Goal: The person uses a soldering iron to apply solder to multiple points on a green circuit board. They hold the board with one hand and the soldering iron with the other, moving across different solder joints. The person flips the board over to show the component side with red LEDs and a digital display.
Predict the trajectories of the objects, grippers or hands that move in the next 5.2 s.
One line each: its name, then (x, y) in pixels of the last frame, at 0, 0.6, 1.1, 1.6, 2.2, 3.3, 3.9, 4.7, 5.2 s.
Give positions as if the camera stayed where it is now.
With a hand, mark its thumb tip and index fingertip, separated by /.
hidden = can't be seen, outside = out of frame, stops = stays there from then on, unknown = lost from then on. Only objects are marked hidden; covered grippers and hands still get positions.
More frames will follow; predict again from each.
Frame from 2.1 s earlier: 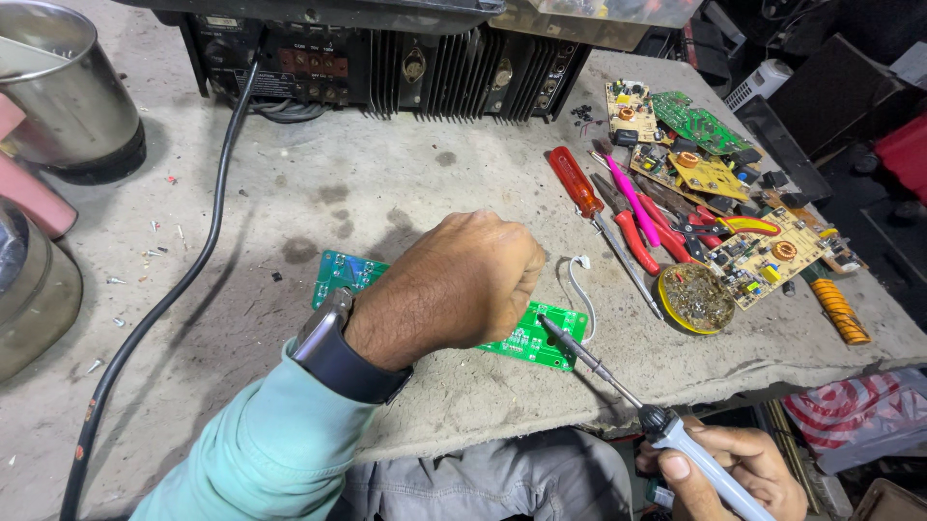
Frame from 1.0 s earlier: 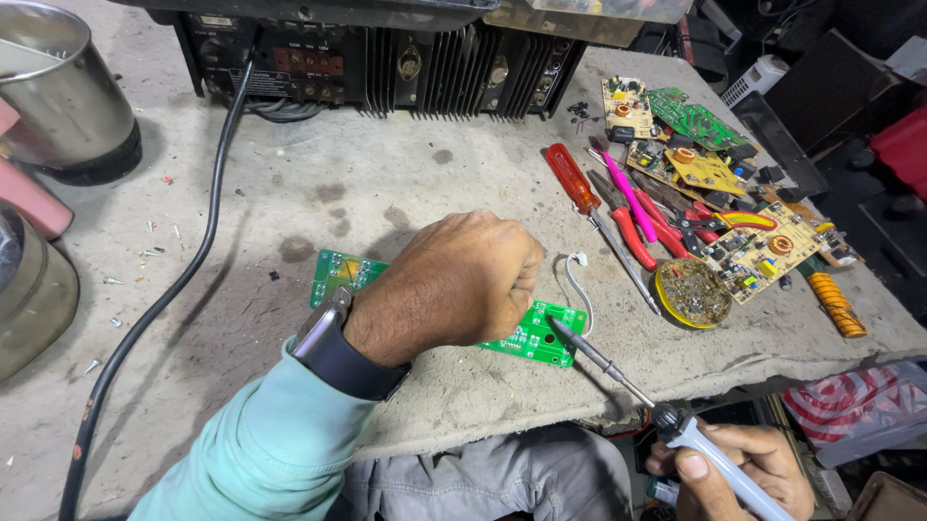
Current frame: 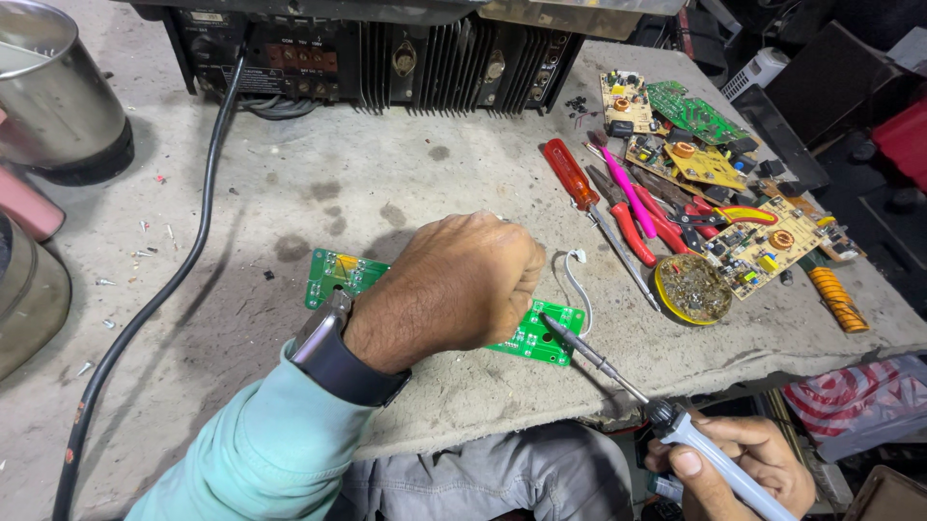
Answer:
soldering iron with gray handle: (660, 414) (660, 414) (670, 425) (649, 429) (738, 452) (657, 424) (652, 420) (652, 418) (715, 425)
left hand: (513, 284)/(504, 293) (511, 277)/(504, 280) (515, 274)/(507, 274) (516, 272)/(511, 272) (514, 279)/(505, 283) (507, 280)/(500, 290) (505, 279)/(500, 291) (510, 284)/(506, 290) (522, 298)/(510, 307)
right hand: (685, 451)/(706, 433) (683, 451)/(703, 434) (697, 456)/(724, 443) (659, 461)/(684, 453) (748, 474)/(768, 466) (675, 461)/(704, 445) (669, 460)/(700, 438) (669, 456)/(698, 436) (738, 468)/(755, 457)

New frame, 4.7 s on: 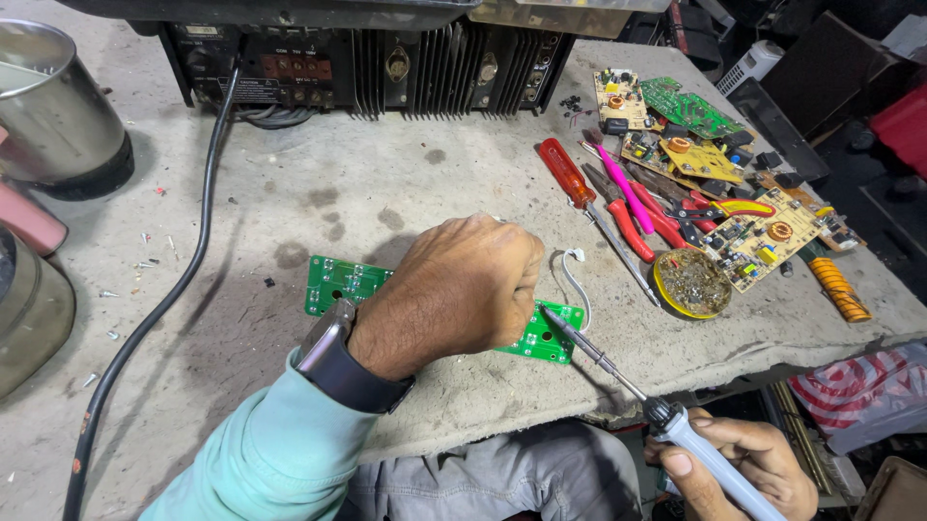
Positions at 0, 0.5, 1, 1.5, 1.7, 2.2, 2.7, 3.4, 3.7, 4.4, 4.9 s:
soldering iron with gray handle: (658, 411) (721, 416) (681, 432) (666, 427) (672, 426) (681, 419) (671, 429) (685, 420) (720, 428) (680, 429) (681, 434)
left hand: (511, 281)/(507, 287) (523, 294)/(511, 304) (527, 307)/(523, 313) (526, 310)/(519, 314) (531, 310)/(521, 311) (533, 304)/(526, 300) (538, 302)/(536, 296) (540, 304)/(533, 300) (545, 308)/(529, 305) (545, 311)/(531, 306) (545, 308)/(537, 301)
right hand: (676, 449)/(704, 428) (746, 459)/(763, 447) (704, 468)/(731, 451) (685, 464)/(711, 441) (688, 462)/(717, 442) (709, 456)/(725, 437) (689, 460)/(723, 445) (719, 457)/(743, 440) (750, 462)/(776, 447) (701, 460)/(729, 445) (703, 468)/(727, 454)

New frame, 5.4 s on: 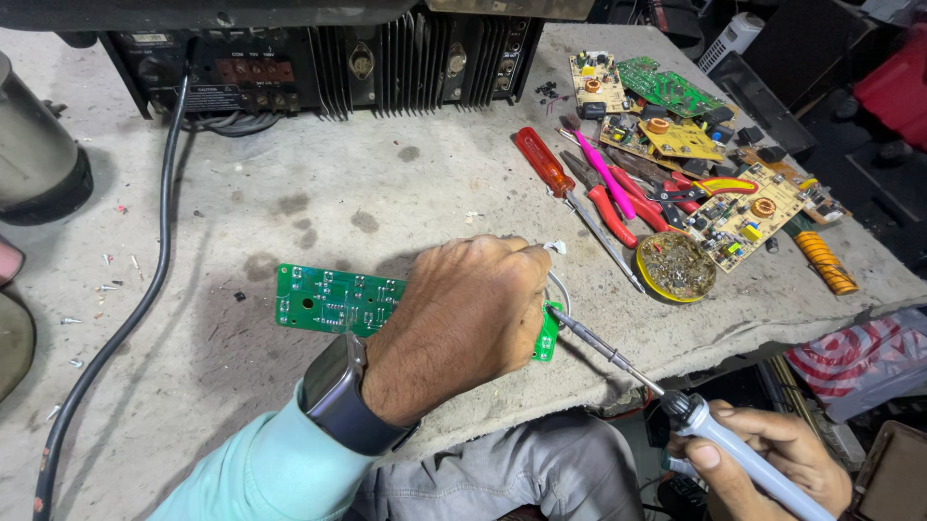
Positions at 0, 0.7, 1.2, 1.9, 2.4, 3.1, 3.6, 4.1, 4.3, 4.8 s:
soldering iron with gray handle: (678, 407) (698, 378) (684, 393) (725, 400) (694, 412) (673, 412) (694, 409) (747, 380) (739, 369) (617, 237)
left hand: (528, 302)/(520, 295) (530, 300)/(526, 293) (529, 313)/(527, 304) (513, 289)/(504, 291) (508, 292)/(505, 291) (518, 295)/(514, 289) (518, 295)/(517, 287) (509, 294)/(500, 297) (512, 310)/(493, 310) (543, 315)/(526, 315)
right hand: (706, 437)/(726, 420) (734, 411)/(737, 385) (718, 432)/(735, 405) (769, 439)/(784, 418) (716, 441)/(743, 430) (733, 497)/(708, 458) (751, 469)/(746, 439) (757, 427)/(803, 401) (756, 431)/(785, 387) (553, 340)/(628, 274)

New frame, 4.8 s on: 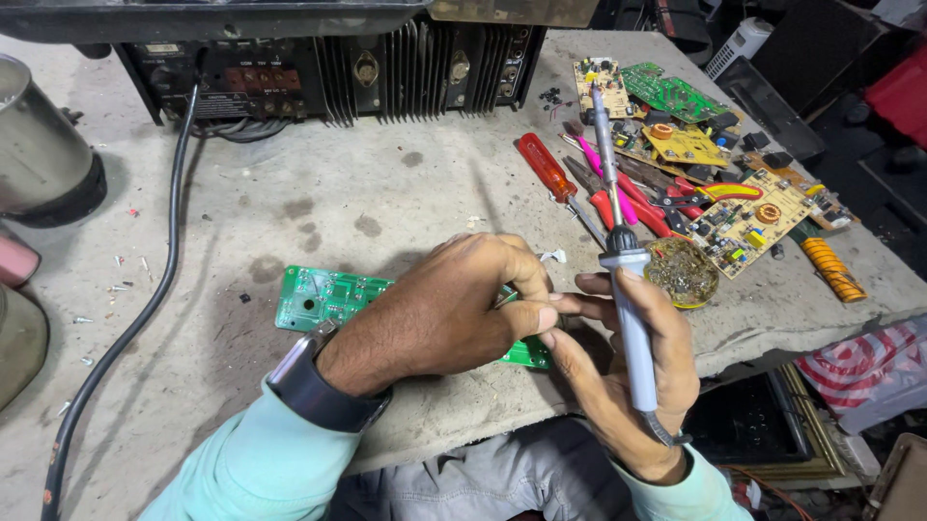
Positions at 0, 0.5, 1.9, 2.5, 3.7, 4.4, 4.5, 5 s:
soldering iron with gray handle: (623, 242) (664, 237) (730, 403) (723, 387) (729, 412) (705, 435) (696, 441) (731, 441)
left hand: (548, 319)/(532, 319) (544, 321)/(522, 312) (513, 311)/(492, 309) (509, 315)/(492, 308) (511, 316)/(497, 315) (520, 324)/(511, 315) (521, 323)/(511, 317) (512, 312)/(496, 310)
right hand: (558, 345)/(633, 279) (576, 329)/(675, 273) (774, 448)/(760, 438) (785, 407)/(774, 412) (775, 462)/(771, 446) (762, 503)/(752, 454) (750, 502)/(748, 460) (776, 470)/(736, 473)

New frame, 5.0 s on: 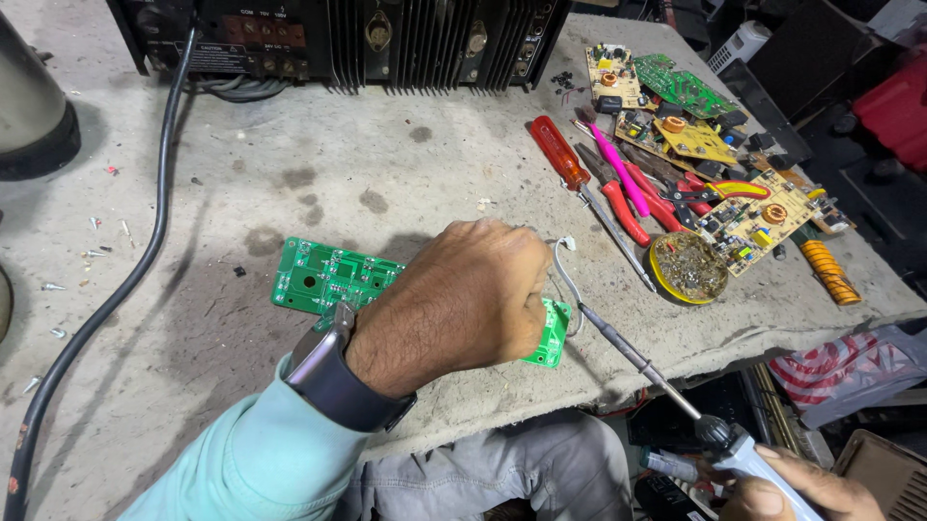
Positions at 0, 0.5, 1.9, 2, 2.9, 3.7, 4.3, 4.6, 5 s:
long green and yellow circuit board: (420, 302) (420, 302) (420, 302) (356, 292) (429, 221) (425, 236) (427, 242) (425, 255) (426, 266)
soldering iron with gray handle: (716, 433) (763, 438) outside (875, 501) hidden hidden hidden hidden hidden
small green solder wire box: hidden (516, 274) (491, 186) stops
left hand: (523, 296)/(507, 293) (514, 274)/(499, 283) (356, 220)/(353, 161) (328, 239)/(322, 225) (407, 214)/(406, 213) (399, 214)/(417, 226) (408, 232)/(425, 228) (418, 247)/(428, 240) (421, 267)/(426, 256)
right hand: (756, 461)/(719, 463) (779, 459)/(748, 464) outside outside (764, 333)/(760, 335) (761, 323)/(761, 322) (537, 232)/(540, 186) (514, 252)/(512, 218) (517, 259)/(512, 232)

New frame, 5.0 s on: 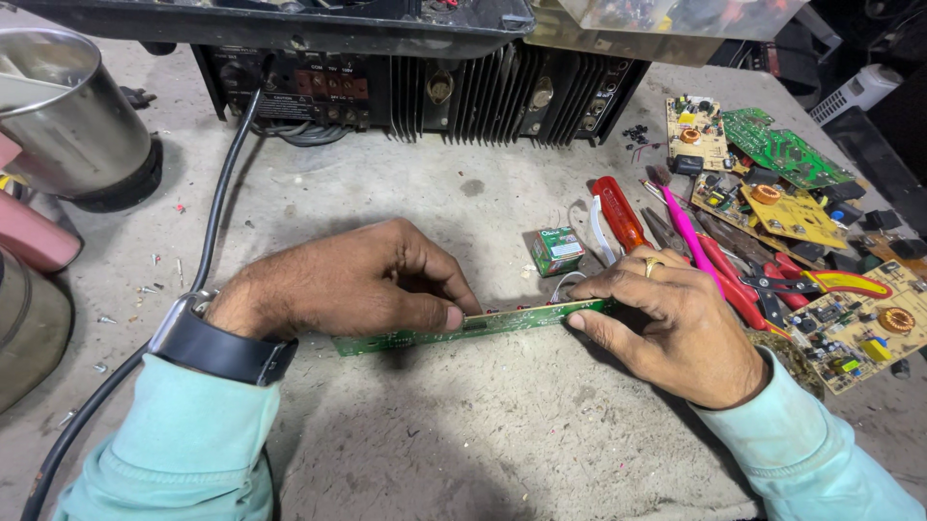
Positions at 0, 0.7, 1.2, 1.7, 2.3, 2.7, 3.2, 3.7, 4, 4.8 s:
long green and yellow circuit board: (475, 326) (486, 364) (477, 367) (483, 363) (483, 363) (483, 363) (483, 363) (483, 363) (483, 363) (499, 360)
left hand: (468, 331)/(475, 315) (464, 420)/(483, 316) (475, 370)/(480, 256) outside/(23, 35) (215, 37)/(241, 112) (350, 89)/(319, 157) (369, 127)/(340, 176) (359, 152)/(340, 171) (419, 203)/(397, 198) (480, 414)/(462, 339)
right hand: (579, 328)/(576, 298) (606, 391)/(589, 345) (620, 393)/(608, 355) (512, 327)/(522, 305) (373, 245)/(361, 233) (725, 428)/(695, 404) (709, 429)/(685, 398) (755, 398)/(752, 378) (790, 384)/(789, 366) (766, 389)/(756, 366)

